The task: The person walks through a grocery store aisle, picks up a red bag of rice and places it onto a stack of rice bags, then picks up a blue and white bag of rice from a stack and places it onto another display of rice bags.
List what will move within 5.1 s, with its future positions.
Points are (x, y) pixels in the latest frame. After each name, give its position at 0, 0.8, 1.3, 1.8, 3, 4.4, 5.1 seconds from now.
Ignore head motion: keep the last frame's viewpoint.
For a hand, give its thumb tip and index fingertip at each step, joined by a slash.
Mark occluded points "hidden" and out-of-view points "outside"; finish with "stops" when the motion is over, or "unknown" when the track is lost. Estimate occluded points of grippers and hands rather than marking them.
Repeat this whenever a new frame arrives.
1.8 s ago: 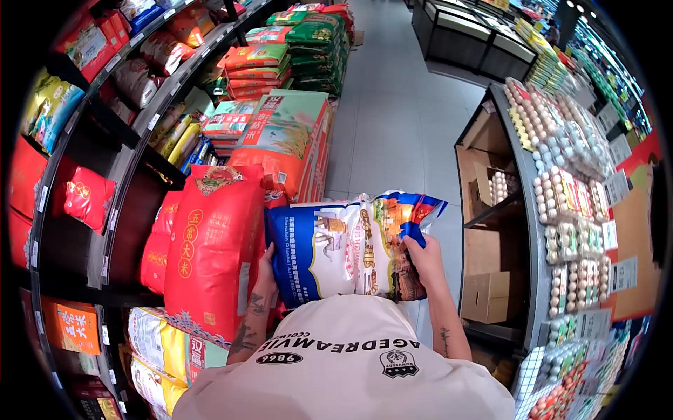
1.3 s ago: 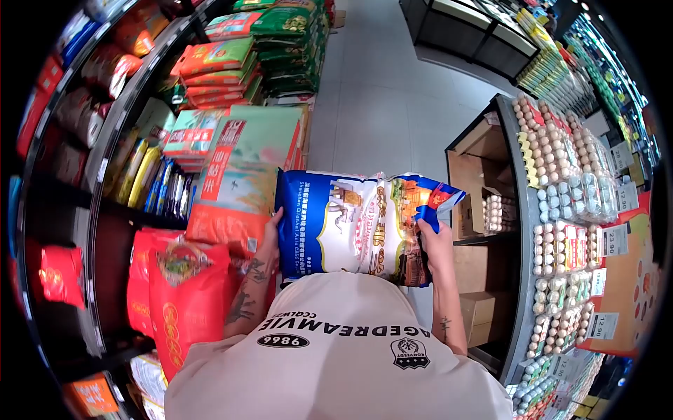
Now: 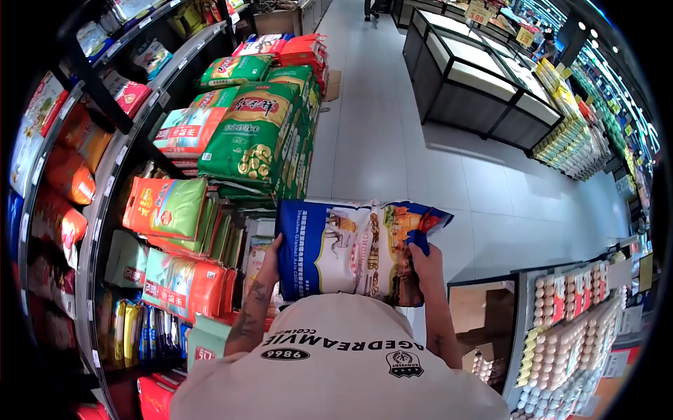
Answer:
blue and white rice bag: (355, 252) (361, 99) (364, 61) (364, 40) (329, 11) (276, 23) (268, 32)
left hand: (282, 235)/(297, 237) (307, 97)/(316, 102) (323, 60)/(330, 64) (333, 37)/(338, 41) (310, 16)/(314, 17) (292, 27)/(289, 28) (311, 27)/(313, 29)
right hand: (412, 247)/(409, 251) (397, 84)/(397, 89) (392, 50)/(391, 54) (387, 31)/(386, 34) (342, 1)/(342, 3) (262, 18)/(261, 20) (280, 28)/(278, 28)

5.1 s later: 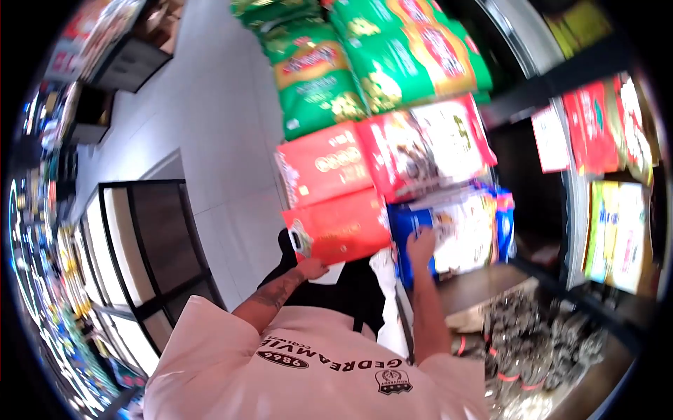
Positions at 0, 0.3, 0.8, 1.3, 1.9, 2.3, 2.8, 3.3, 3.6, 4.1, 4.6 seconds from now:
left hand: (328, 269)/(326, 268) (278, 261)/(282, 260) (192, 254)/(194, 256) (181, 198)/(186, 200) (185, 138)/(188, 139) (157, 37)/(160, 39) (174, 43)/(173, 47) (180, 8)/(180, 11) outside outside outside
right hand: (416, 233)/(421, 230) (362, 250)/(366, 248) (256, 195)/(262, 195) (272, 148)/(278, 150) (215, 17)/(219, 18) outside outside outside outside outside outside

